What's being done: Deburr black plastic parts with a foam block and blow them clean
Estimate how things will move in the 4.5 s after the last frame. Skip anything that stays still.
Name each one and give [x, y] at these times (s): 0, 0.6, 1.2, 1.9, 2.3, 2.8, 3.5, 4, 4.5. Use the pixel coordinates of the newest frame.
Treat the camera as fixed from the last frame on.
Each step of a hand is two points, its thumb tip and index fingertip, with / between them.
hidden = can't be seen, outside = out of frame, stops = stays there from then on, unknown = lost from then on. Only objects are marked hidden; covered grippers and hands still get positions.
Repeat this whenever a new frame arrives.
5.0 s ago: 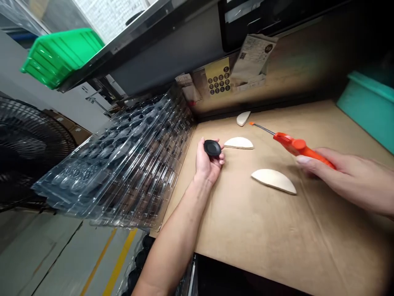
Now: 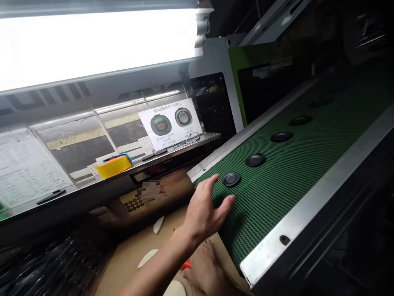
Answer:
black oval plastic part: [231, 179] [192, 188] [142, 274] [151, 266] [160, 273] [152, 274] [158, 281] stops
large white half-moon foam block: [175, 289] [175, 289] [165, 295] [166, 273] [167, 267] [158, 278] [164, 274] [163, 283] [160, 289]
orange air blow gun: hidden [188, 259] [191, 248] stops
left hand: [230, 197]/[219, 177] [198, 186]/[196, 177] [137, 262]/[152, 257] [147, 258]/[157, 257] [163, 274]/[163, 259] [142, 261]/[160, 261] [152, 266]/[164, 272] [156, 266]/[165, 272] [156, 264]/[165, 272]

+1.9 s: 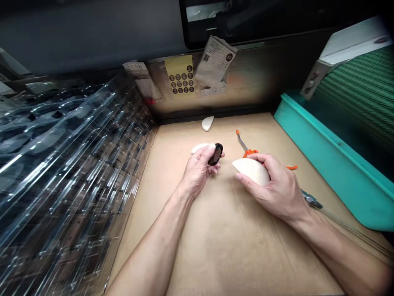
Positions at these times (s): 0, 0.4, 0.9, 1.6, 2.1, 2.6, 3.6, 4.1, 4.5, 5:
black oval plastic part: [215, 155] [228, 165] [221, 163] [222, 170] [223, 172] [223, 171] [226, 174] [227, 173] [230, 177] [230, 174]
large white half-moon foam block: [252, 170] [256, 165] [255, 174] [256, 172] [251, 179] [249, 183] [252, 176] [253, 173] [251, 176] [253, 190]
left hand: [215, 145]/[218, 149] [241, 168]/[225, 153] [208, 146]/[227, 154] [210, 154]/[232, 165] [216, 156]/[231, 166] [217, 155]/[232, 166] [221, 155]/[234, 168] [220, 153]/[236, 169] [218, 154]/[241, 176] [222, 152]/[239, 174]
right hand: [237, 175]/[247, 159] [253, 168]/[249, 150] [247, 176]/[243, 161] [251, 171]/[248, 157] [247, 177]/[239, 164] [243, 181]/[236, 167] [246, 177]/[238, 163] [247, 172]/[243, 159] [245, 177]/[242, 164] [246, 190]/[237, 182]

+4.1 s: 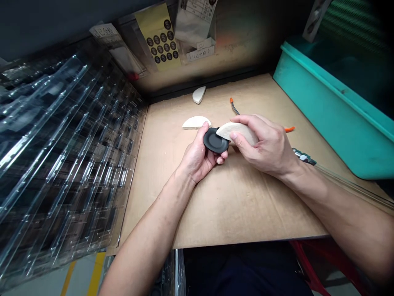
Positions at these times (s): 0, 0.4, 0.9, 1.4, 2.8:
large white half-moon foam block: [236, 132] [233, 136] [233, 148] [242, 139] [241, 139]
left hand: [208, 121]/[225, 135] [205, 123]/[229, 141] [208, 119]/[226, 139] [206, 121]/[226, 134] [216, 119]/[228, 141]
right hand: [234, 135]/[230, 123] [231, 140]/[228, 128] [231, 152]/[222, 145] [241, 141]/[232, 134] [237, 141]/[228, 132]

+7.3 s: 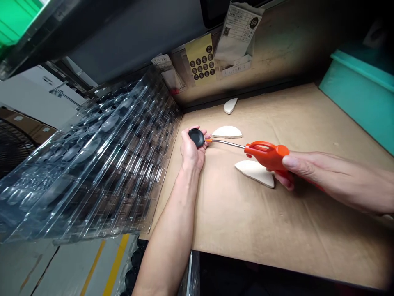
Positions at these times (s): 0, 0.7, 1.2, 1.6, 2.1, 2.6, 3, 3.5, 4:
black oval plastic part: [196, 137] [201, 138] [222, 134] [224, 132] [228, 129] [233, 126] [237, 129] [237, 129] [241, 129]
orange air blow gun: [270, 155] [296, 132] [293, 140] stops
left hand: [188, 129]/[198, 127] [192, 131]/[204, 129] [204, 124]/[227, 128] [204, 122]/[228, 126] [213, 122]/[226, 118] [229, 123]/[226, 113] [222, 121]/[237, 113] [224, 122]/[238, 120] [234, 124]/[240, 119]
right hand: [283, 163]/[291, 184] [286, 140]/[313, 141] [280, 150]/[306, 141] [274, 143]/[279, 135] [263, 157]/[264, 159] [257, 162]/[260, 166] [254, 165]/[256, 168] stops

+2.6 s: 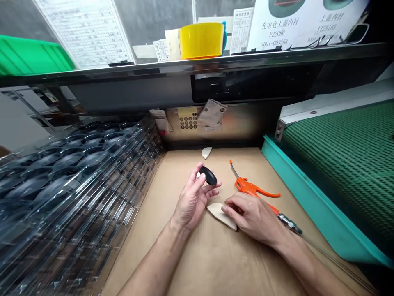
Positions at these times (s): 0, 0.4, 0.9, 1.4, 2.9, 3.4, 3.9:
black oval plastic part: [208, 176] [210, 180] [211, 179] [213, 180] [219, 186] [179, 229] [171, 289]
left hand: [205, 174]/[203, 164] [201, 173]/[211, 167] [202, 173]/[212, 172] [209, 176]/[213, 171] [211, 180]/[221, 180] [155, 226]/[193, 201] outside/[143, 255]

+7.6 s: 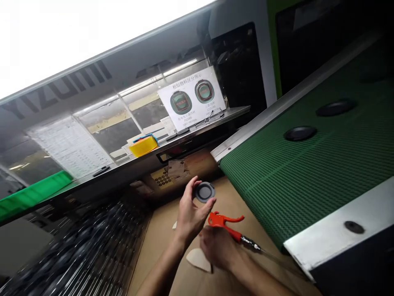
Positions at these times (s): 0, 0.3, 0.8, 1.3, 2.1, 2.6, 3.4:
black oval plastic part: [204, 192] [189, 226] [193, 240] [191, 255] [181, 242] [188, 248] [193, 252]
large white half-moon foam block: [198, 260] [198, 260] [198, 260] [198, 260] [199, 246] [196, 249] [199, 251]
left hand: [213, 198]/[198, 178] [195, 232]/[184, 213] [201, 250]/[188, 227] [185, 233]/[202, 250] [174, 232]/[187, 234] [182, 233]/[194, 243] [186, 232]/[199, 250]

